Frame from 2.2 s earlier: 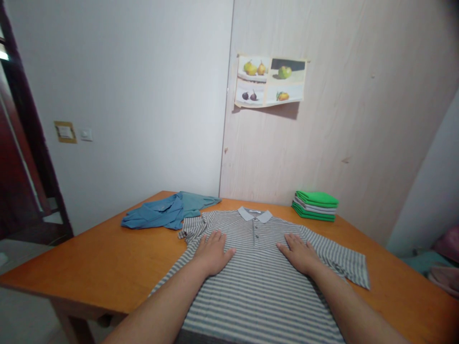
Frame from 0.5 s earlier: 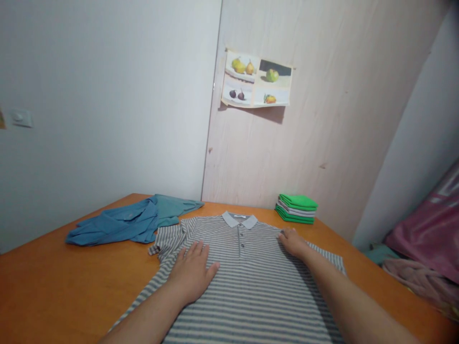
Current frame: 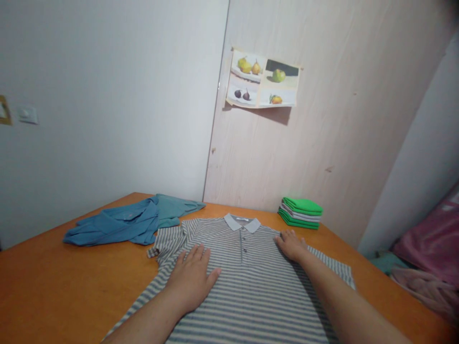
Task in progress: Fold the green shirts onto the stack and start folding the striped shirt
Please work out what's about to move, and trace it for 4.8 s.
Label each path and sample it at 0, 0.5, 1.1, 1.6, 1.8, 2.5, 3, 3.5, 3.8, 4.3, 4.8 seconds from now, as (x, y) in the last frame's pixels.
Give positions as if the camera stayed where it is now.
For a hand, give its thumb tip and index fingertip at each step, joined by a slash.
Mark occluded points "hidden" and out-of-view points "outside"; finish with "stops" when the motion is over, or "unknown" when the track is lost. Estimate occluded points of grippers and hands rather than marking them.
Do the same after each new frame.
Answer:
grey striped polo shirt: (246, 284) (246, 284) (246, 284) (246, 284) (246, 284) (246, 284) (228, 288) (225, 287) (223, 287) (222, 289) (221, 291)
left hand: (217, 270)/(209, 252) (217, 270)/(209, 253) (218, 271)/(210, 253) (219, 271)/(210, 253) (219, 270)/(210, 252) (220, 272)/(211, 253) (172, 233)/(173, 237) unknown
right hand: (276, 237)/(281, 234) (263, 234)/(269, 230) (250, 230)/(257, 226) (246, 230)/(252, 225) (242, 233)/(248, 226) (234, 262)/(242, 246) (232, 261)/(240, 246) unknown

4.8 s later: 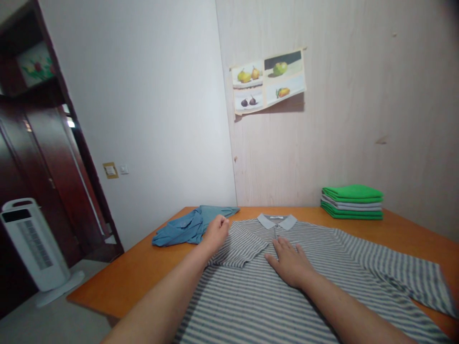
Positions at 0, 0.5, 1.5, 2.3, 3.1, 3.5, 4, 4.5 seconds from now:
grey striped polo shirt: (267, 285) (271, 289) (273, 289) (274, 288) (274, 285) (275, 280) (277, 279) (282, 276)
left hand: (229, 221)/(229, 227) (237, 253)/(239, 254) (239, 258)/(234, 260) (248, 252)/(246, 247) (248, 239)/(241, 237) (253, 234)/(242, 227) (256, 231)/(248, 227) (262, 223)/(259, 221)

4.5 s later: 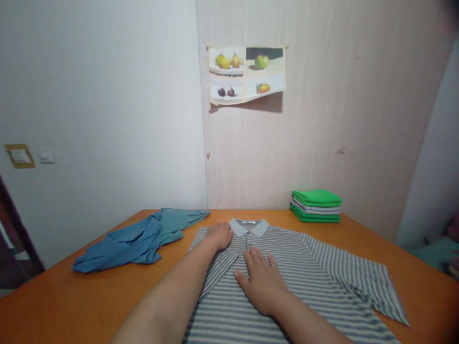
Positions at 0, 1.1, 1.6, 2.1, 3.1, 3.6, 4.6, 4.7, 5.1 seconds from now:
grey striped polo shirt: (251, 291) (252, 304) (252, 307) (249, 315) (254, 310) (254, 310) (254, 291) stops
left hand: (233, 231)/(231, 228) (234, 245)/(222, 234) (239, 252)/(228, 237) (227, 248)/(218, 236) unknown
right hand: (237, 272)/(246, 252) (237, 272)/(246, 252) (237, 272)/(246, 252) (237, 272)/(247, 252) (245, 267)/(249, 249) (259, 259)/(268, 246) (247, 232)/(257, 225) (247, 232)/(257, 225) (255, 227)/(264, 224)

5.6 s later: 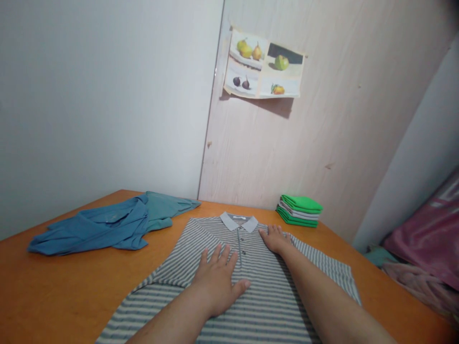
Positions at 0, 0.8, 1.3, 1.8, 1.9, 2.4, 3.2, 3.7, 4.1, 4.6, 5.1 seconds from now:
grey striped polo shirt: (242, 284) (241, 292) (245, 296) (248, 297) (248, 298) (250, 306) (243, 305) (243, 304) (243, 304) (243, 302) (240, 295)
right hand: (261, 230)/(270, 226) (296, 229)/(300, 228) (339, 258)/(343, 256) (342, 250)/(340, 254) (340, 246)/(338, 249) (294, 228)/(298, 233) (309, 298)/(307, 293) (306, 267)/(311, 277) (311, 263)/(311, 273) (299, 258)/(298, 257) (278, 251)/(284, 246)

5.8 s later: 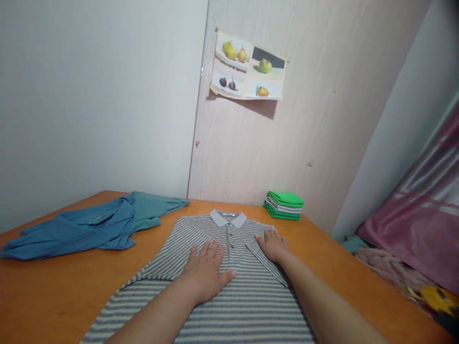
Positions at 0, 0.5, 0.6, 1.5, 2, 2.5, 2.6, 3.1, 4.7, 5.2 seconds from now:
grey striped polo shirt: (227, 282) (226, 287) (226, 290) (226, 324) (226, 324) (226, 324) (226, 324) (226, 324) outside (232, 335)
right hand: (256, 236)/(266, 231) (256, 243)/(265, 235) (258, 245)/(267, 237) (267, 289)/(274, 268) (267, 288)/(273, 267) (268, 287)/(276, 265) (268, 288)/(275, 267) (269, 288)/(275, 269) outside outside

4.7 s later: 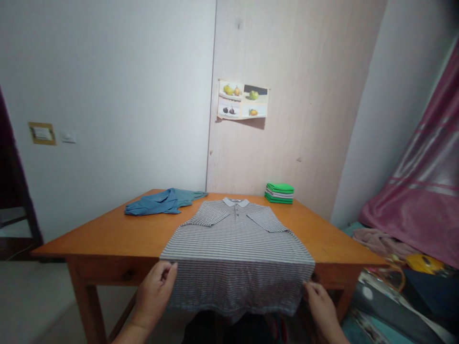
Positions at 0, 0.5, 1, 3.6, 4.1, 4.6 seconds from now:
grey striped polo shirt: (237, 250) (238, 252) hidden (240, 227) stops
left hand: (178, 267)/(173, 273) (178, 305)/(180, 303) unknown
right hand: (304, 281)/(303, 289) (289, 304)/(283, 293) unknown

